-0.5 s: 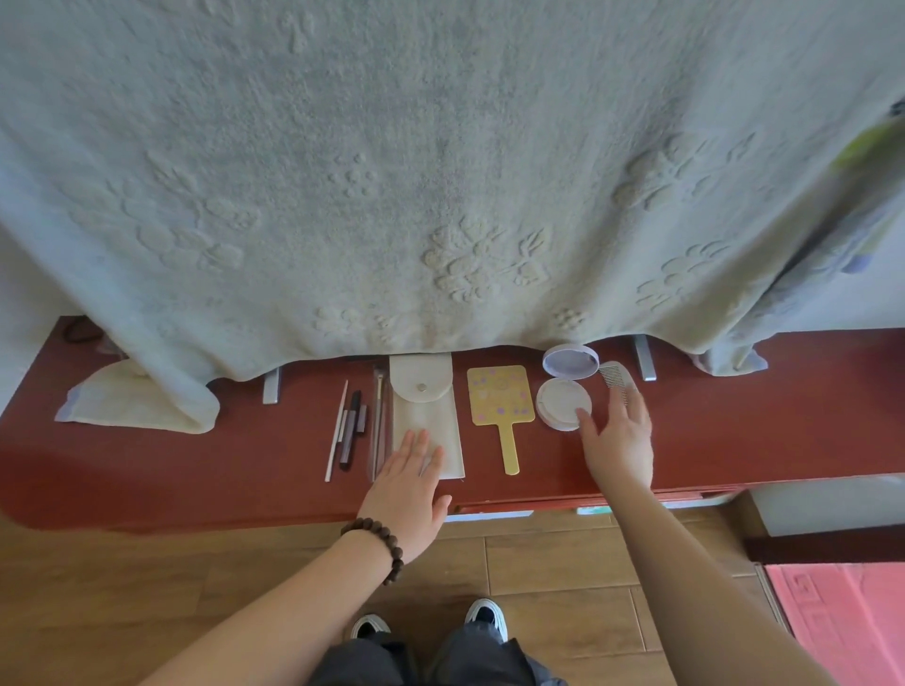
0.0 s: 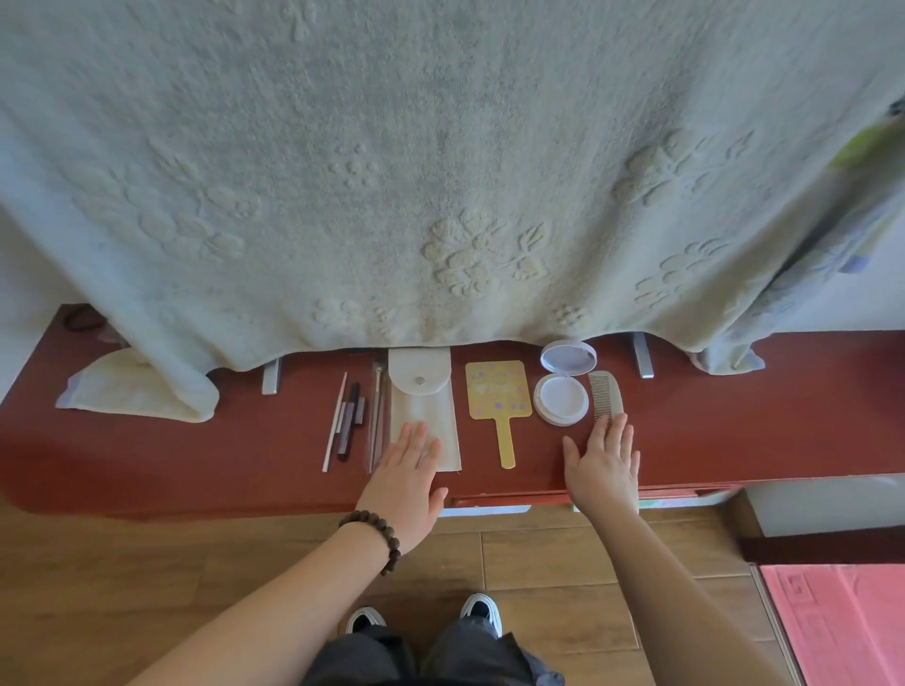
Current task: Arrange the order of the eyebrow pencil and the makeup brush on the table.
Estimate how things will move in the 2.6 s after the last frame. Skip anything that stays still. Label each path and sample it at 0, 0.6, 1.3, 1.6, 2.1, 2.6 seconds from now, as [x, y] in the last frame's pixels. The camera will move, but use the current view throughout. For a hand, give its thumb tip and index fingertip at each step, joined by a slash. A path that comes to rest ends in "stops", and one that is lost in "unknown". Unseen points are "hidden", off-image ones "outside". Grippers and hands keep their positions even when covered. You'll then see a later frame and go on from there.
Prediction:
left hand: [444, 475]/[439, 427] [352, 474]/[319, 422] [370, 476]/[338, 423] [368, 476]/[339, 422] [356, 484]/[331, 428] [354, 481]/[329, 426]
right hand: [570, 437]/[607, 417] [387, 467]/[393, 420] [392, 462]/[398, 415] [391, 461]/[396, 413] [370, 487]/[366, 443] [406, 461]/[424, 417]

